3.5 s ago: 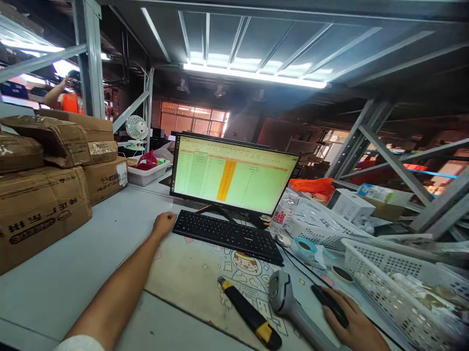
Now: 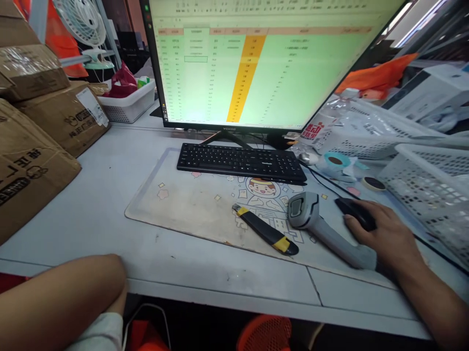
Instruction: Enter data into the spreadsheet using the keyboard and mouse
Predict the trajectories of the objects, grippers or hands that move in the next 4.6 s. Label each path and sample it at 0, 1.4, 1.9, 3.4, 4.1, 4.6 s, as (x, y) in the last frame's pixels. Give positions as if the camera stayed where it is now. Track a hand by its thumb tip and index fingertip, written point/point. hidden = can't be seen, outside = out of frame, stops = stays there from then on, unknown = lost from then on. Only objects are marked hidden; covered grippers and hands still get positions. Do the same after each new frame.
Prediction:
right hand: (347, 216)/(351, 200) (357, 214)/(354, 200) (357, 215)/(352, 200) (355, 214)/(358, 202) (351, 212)/(350, 199) (352, 211)/(349, 199)

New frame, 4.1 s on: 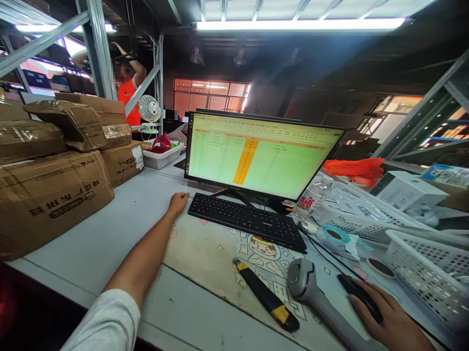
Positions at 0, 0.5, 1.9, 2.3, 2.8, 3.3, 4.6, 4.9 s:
right hand: (351, 293)/(350, 279) (351, 292)/(350, 279) (351, 293)/(349, 279) (363, 297)/(360, 283) (358, 298)/(352, 282) (358, 297)/(352, 282) (356, 293)/(357, 279) (355, 295)/(360, 284)

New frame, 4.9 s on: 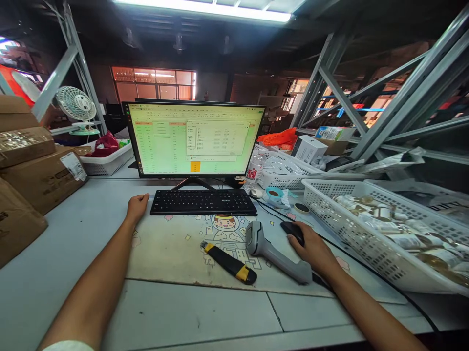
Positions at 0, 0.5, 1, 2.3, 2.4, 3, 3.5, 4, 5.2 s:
left hand: (149, 194)/(146, 204) (149, 194)/(147, 203) (149, 194)/(146, 204) (149, 194)/(146, 204) (149, 194)/(146, 204) (149, 194)/(148, 203) (164, 201)/(161, 197) (172, 210)/(167, 197) (172, 210)/(168, 198)
right hand: (289, 233)/(291, 224) (289, 233)/(291, 223) (289, 233)/(289, 222) (288, 233)/(285, 223) (288, 232)/(285, 223) (290, 233)/(288, 222) (290, 234)/(290, 223) (203, 197)/(201, 190) (189, 201)/(188, 198)

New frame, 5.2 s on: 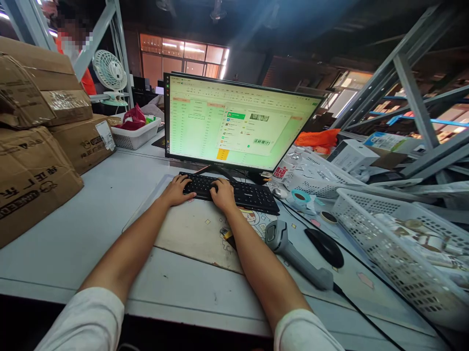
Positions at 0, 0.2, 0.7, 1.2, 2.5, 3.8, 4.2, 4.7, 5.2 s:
left hand: (195, 194)/(191, 181) (195, 195)/(192, 180) (197, 193)/(194, 184) (192, 186)/(188, 184) (188, 185)/(188, 183) (190, 187)/(191, 180) (199, 192)/(195, 182) (187, 182)/(187, 183) (190, 186)/(190, 179)
right hand: (213, 188)/(211, 185) (214, 192)/(208, 193) (221, 189)/(216, 187) (222, 189)/(217, 187) (234, 190)/(228, 189) (217, 191)/(212, 187) (219, 189)/(215, 183) (218, 191)/(214, 186) (217, 190)/(211, 188)

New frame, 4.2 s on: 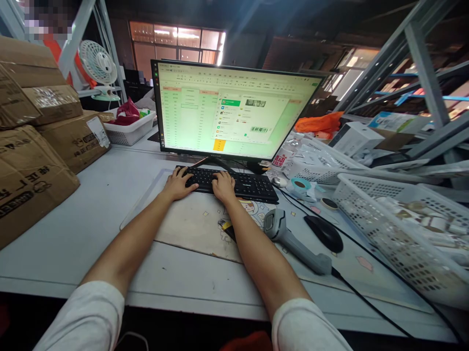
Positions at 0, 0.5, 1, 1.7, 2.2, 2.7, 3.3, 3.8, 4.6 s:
left hand: (196, 185)/(192, 175) (183, 176)/(184, 176) (187, 180)/(187, 172) (187, 178)/(186, 174) (187, 178)/(186, 174) (187, 179)/(186, 174) (190, 182)/(187, 172) (189, 181)/(187, 173) (174, 175)/(180, 166)
right hand: (216, 180)/(213, 175) (215, 183)/(211, 178) (214, 182)/(208, 180) (227, 180)/(221, 179) (224, 181)/(219, 178) (222, 179)/(219, 176) stops

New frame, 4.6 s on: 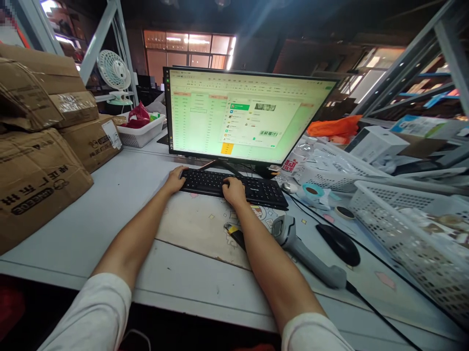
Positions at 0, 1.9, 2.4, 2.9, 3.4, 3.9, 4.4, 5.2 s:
black computer mouse: (338, 244) (338, 244) (338, 244) (335, 235) stops

